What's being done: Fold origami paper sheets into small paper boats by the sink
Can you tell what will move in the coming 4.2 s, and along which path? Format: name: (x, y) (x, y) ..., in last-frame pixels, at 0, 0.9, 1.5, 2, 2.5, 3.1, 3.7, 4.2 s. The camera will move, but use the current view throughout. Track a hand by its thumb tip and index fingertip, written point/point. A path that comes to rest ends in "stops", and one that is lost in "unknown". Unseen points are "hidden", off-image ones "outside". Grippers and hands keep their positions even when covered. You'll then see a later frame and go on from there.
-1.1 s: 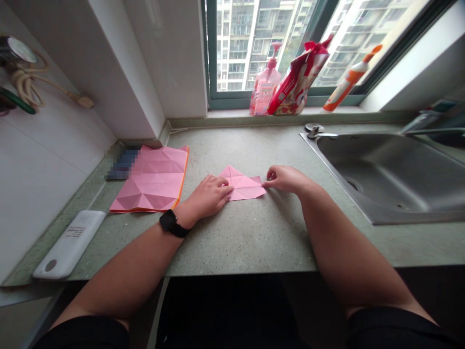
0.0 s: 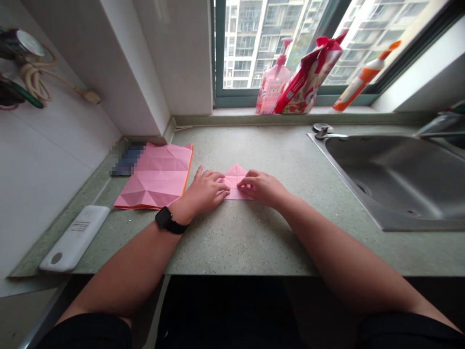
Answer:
small folded pink origami paper: (236, 182) (232, 184) (233, 184) (233, 184) (234, 179) (246, 168) (234, 181) (230, 180)
left hand: (228, 193)/(229, 194) (200, 185)/(208, 183) (207, 189)/(212, 193) (211, 191)/(215, 191) (216, 182)/(220, 184) (219, 176)/(218, 151) (229, 198)/(226, 190) (226, 198)/(225, 192)
right hand: (241, 189)/(238, 190) (241, 189)/(238, 191) (244, 189)/(240, 190) (244, 189)/(240, 190) (236, 196)/(236, 186) (250, 171)/(248, 169) (260, 161)/(261, 168) (240, 195)/(235, 195)

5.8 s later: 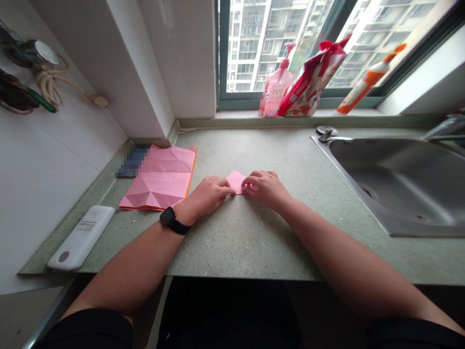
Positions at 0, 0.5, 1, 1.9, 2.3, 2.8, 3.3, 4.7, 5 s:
small folded pink origami paper: (236, 182) (237, 183) (243, 184) (231, 184) (234, 182) (233, 183) (236, 186) (220, 177) (221, 180)
left hand: (226, 195)/(236, 197) (231, 200)/(237, 199) (229, 199)/(237, 199) (211, 199)/(212, 200) (227, 195)/(227, 192) (223, 191)/(227, 189) (224, 202)/(229, 197) (233, 201)/(232, 201) (234, 204)/(235, 203)
right hand: (244, 188)/(243, 190) (248, 190)/(247, 185) (267, 187)/(262, 177) (239, 191)/(236, 192) (239, 193)/(236, 193) (242, 192)/(238, 191) (250, 181)/(243, 183) (236, 200)/(235, 198) (239, 199)/(238, 199)

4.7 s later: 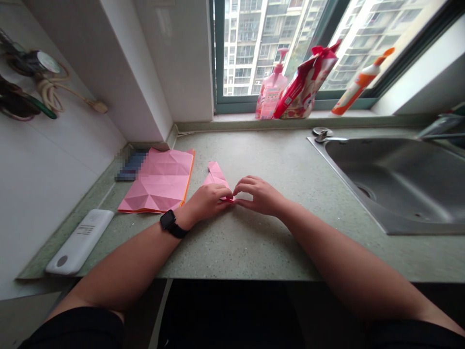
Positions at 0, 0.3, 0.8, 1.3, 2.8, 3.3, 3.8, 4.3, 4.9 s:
small folded pink origami paper: (217, 179) (218, 182) (219, 184) (219, 185) (224, 186) (224, 193) (236, 192) (238, 180) (238, 181)
left hand: (231, 202)/(230, 202) (231, 206)/(233, 205) (230, 207)/(238, 201) (231, 209)/(240, 200) (232, 212)/(239, 205) (229, 190)/(234, 182) (216, 197)/(215, 199) (230, 202)/(225, 201) (230, 198)/(231, 193)
right hand: (234, 201)/(233, 199) (237, 200)/(236, 200) (242, 195)/(242, 198) (243, 191)/(244, 194) (248, 194)/(245, 178) (243, 196)/(240, 199) (251, 187)/(250, 189) (237, 200)/(231, 197) (237, 197)/(233, 193)

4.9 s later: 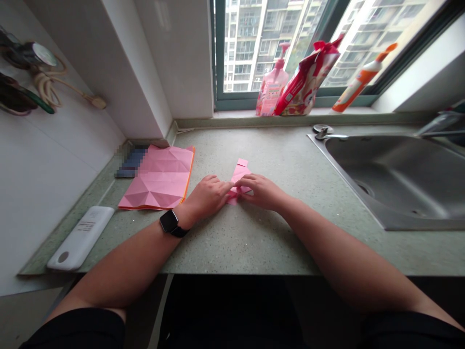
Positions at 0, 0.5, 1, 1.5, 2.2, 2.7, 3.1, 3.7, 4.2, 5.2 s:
left hand: (230, 194)/(232, 190) (230, 199)/(232, 201) (224, 206)/(227, 208) (225, 204)/(226, 206) (223, 194)/(226, 191) (225, 196)/(227, 188) (216, 179)/(218, 179) (224, 194)/(225, 186) (231, 204)/(225, 203) (226, 203)/(229, 207)
right hand: (238, 194)/(233, 190) (236, 191)/(231, 189) (235, 191)/(231, 189) (247, 189)/(241, 179) (245, 186)/(241, 184) (246, 181)/(241, 182) (240, 187)/(235, 183) (251, 173)/(252, 166) (239, 192)/(234, 194) (236, 202)/(231, 203)

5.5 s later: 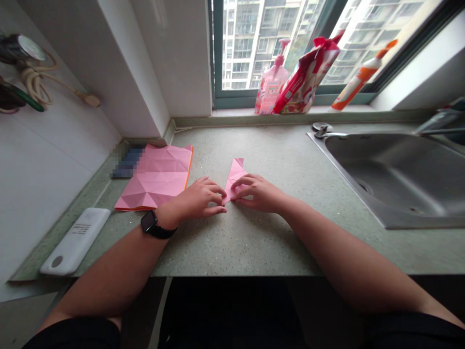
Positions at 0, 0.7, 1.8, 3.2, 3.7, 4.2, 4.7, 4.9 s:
small folded pink origami paper: (235, 177) (235, 183) (225, 186) (222, 183) (222, 183) (230, 186) stops
left hand: (226, 212)/(222, 213) (221, 202)/(223, 197) (216, 191)/(227, 192) (227, 204)/(235, 200) (227, 207)/(235, 201) (227, 198)/(226, 200) (222, 196)/(221, 187) (223, 196)/(221, 187)
right hand: (236, 202)/(232, 203) (239, 193)/(233, 192) (243, 192)/(242, 194) (239, 192)/(239, 186) (244, 191)/(241, 184) (240, 199)/(236, 191) (240, 189)/(238, 184) (239, 191)/(236, 186)

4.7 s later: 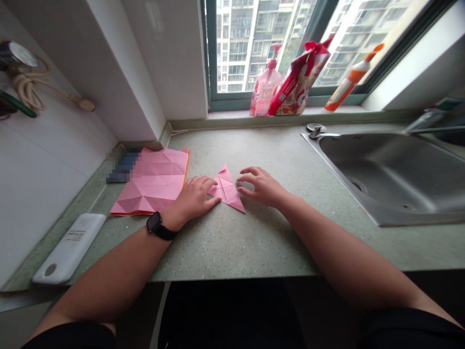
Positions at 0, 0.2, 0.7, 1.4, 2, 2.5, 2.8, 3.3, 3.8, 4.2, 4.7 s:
left hand: (219, 198)/(218, 189) (219, 199)/(218, 189) (220, 199)/(219, 185) (222, 193)/(221, 168) (214, 188)/(221, 181) (208, 191)/(222, 193) (223, 193)/(222, 191) (224, 206)/(224, 186) (225, 209)/(227, 185) (225, 208)/(227, 185) (226, 206)/(227, 185)
right hand: (237, 191)/(235, 186) (235, 193)/(232, 188) (232, 188)/(233, 191) (236, 186)/(235, 186) (257, 164)/(246, 167) (233, 197)/(226, 196) (231, 198)/(227, 199) (231, 200)/(224, 190) (229, 208)/(220, 187) (230, 206)/(221, 185) (235, 204)/(229, 187)

